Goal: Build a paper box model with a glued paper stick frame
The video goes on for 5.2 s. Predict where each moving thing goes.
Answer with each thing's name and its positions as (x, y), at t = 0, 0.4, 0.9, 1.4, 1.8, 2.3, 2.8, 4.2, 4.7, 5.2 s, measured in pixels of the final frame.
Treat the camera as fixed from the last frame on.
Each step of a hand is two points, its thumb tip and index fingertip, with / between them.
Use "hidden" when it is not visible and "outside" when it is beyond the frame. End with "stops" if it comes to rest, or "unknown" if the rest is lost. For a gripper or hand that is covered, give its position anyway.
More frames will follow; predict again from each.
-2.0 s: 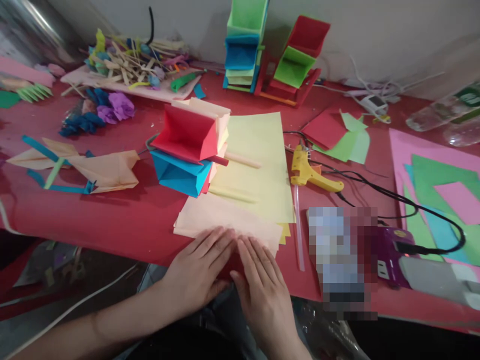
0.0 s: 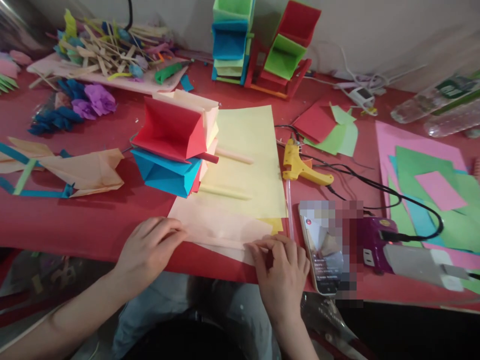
peach paper folded into a strip: (219, 228) (216, 229) (216, 232) (215, 228) (217, 226) (217, 226) (216, 227) (117, 207) stops
peach paper folded into a strip: (233, 254) (233, 254) (233, 254) (233, 254) (233, 254) (233, 254) (233, 254) (228, 257) (221, 249) (222, 239)
left hand: (175, 236)/(187, 236) (208, 266)/(218, 252) (186, 264)/(192, 239) (182, 234)/(186, 232) (192, 241)/(209, 232) (195, 260)/(200, 235) (180, 252)/(189, 231) (167, 273)/(170, 248) (169, 264)/(177, 262) (176, 248)/(174, 233)
right hand: (256, 243)/(260, 245) (229, 265)/(213, 244) (261, 266)/(248, 248) (250, 243)/(245, 238) (238, 249)/(226, 234) (238, 262)/(225, 237) (260, 255)/(248, 238) (245, 282)/(235, 270) (254, 275)/(241, 267) (252, 259)/(246, 255)

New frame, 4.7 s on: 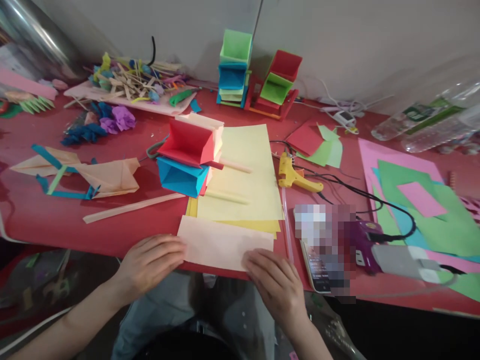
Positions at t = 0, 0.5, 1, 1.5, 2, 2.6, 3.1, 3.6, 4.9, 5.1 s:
peach paper folded into a strip: (225, 246) (226, 237) (226, 238) (225, 235) (224, 239) (222, 237) stops
left hand: (178, 260)/(185, 259) (184, 245)/(183, 233) (182, 250)/(180, 254) (184, 252)/(196, 250) (194, 255)/(197, 257) (187, 245)/(179, 249) (224, 289)/(237, 261) (226, 290)/(235, 259) (182, 267)/(189, 256) (184, 261)/(192, 253)
right hand: (255, 272)/(243, 264) (253, 256)/(247, 254) (253, 262)/(244, 253) (248, 260)/(238, 254) (248, 256)/(246, 255) (247, 251)/(250, 255) (246, 250)/(253, 257) (260, 252)/(264, 255) (256, 269)/(244, 257) (255, 265)/(245, 256)

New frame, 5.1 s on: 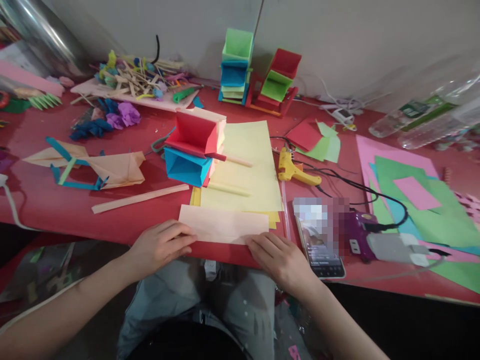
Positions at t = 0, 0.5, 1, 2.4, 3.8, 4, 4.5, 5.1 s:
left hand: (189, 247)/(197, 241) (193, 239)/(196, 239) (190, 231)/(184, 234) (227, 272)/(237, 240) (188, 242)/(193, 239) (189, 237)/(194, 235) (190, 227)/(188, 227) (227, 267)/(239, 237)
right hand: (256, 252)/(247, 244) (252, 243)/(247, 242) (245, 237)/(243, 238) (268, 250)/(256, 233) (249, 251)/(240, 241) (249, 248)/(238, 238) (248, 234)/(247, 233) (247, 227)/(256, 234)

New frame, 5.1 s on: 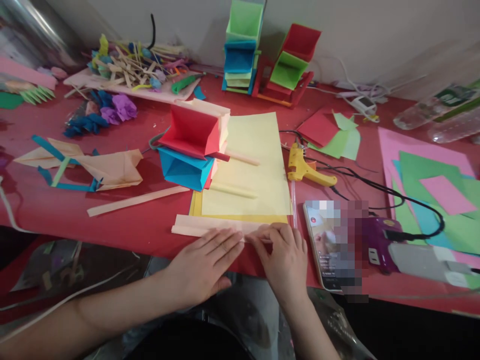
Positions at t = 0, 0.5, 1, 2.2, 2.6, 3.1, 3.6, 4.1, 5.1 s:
peach paper folded into a strip: (223, 228) (221, 229) (223, 229) (221, 236) (219, 234) (218, 235) (218, 236) (219, 245) (221, 248)
left hand: (229, 276)/(242, 244) (231, 281)/(236, 242) (230, 278)/(237, 241) (183, 242)/(187, 241) (183, 232)/(187, 233) (229, 273)/(239, 239) (224, 274)/(231, 240) (187, 258)/(196, 245) (189, 248)/(209, 240)
right hand: (251, 233)/(261, 239) (257, 233)/(265, 240) (266, 237)/(266, 229) (255, 248)/(250, 244) (254, 238)/(258, 242) (254, 237)/(260, 240) (255, 268)/(238, 245) (250, 272)/(248, 258) (249, 258)/(235, 241)

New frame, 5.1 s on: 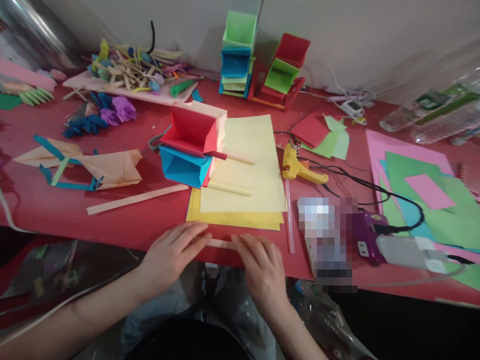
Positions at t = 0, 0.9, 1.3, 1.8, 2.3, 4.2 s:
peach paper folded into a strip: (220, 243) (214, 264) (213, 287) (225, 313) (222, 226) (254, 228)
yellow hot glue gun: (296, 167) (296, 167) (296, 167) (296, 167) (296, 167) (311, 223)
left hand: (189, 244)/(208, 236) (198, 266)/(213, 259) (208, 288)/(208, 282) (185, 308)/(179, 312) (178, 228)/(179, 237) (259, 212)/(265, 192)
right hand: (247, 252)/(234, 236) (229, 271)/(217, 262) (215, 285)/(214, 287) (271, 327)/(270, 329) (279, 221)/(278, 229) (286, 247)/(289, 224)

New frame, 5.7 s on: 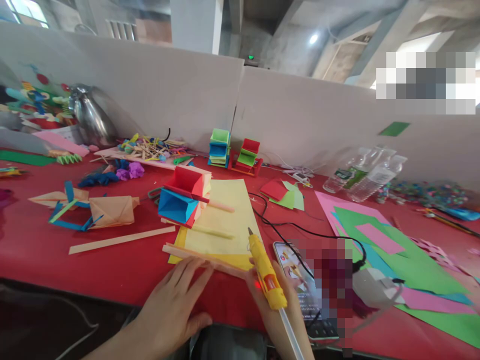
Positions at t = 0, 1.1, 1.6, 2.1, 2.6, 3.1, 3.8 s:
peach paper folded into a strip: (209, 262) (200, 299) (201, 298) (201, 300) (199, 299) (198, 304) (199, 309)
yellow hot glue gun: (265, 272) (226, 253) (220, 243) (222, 243) (223, 245) (225, 258) (232, 286)
left hand: (204, 311)/(213, 267) (196, 288)/(208, 270) (196, 289)/(204, 274) (195, 290)/(199, 279) (195, 290)/(202, 255) (193, 288)/(199, 248) (194, 287)/(198, 250)
right hand: (247, 271)/(250, 263) (220, 261)/(219, 260) (213, 249)/(212, 247) (214, 248)/(215, 249) (215, 250)/(216, 251) (218, 265)/(216, 265) (225, 296)/(224, 301)

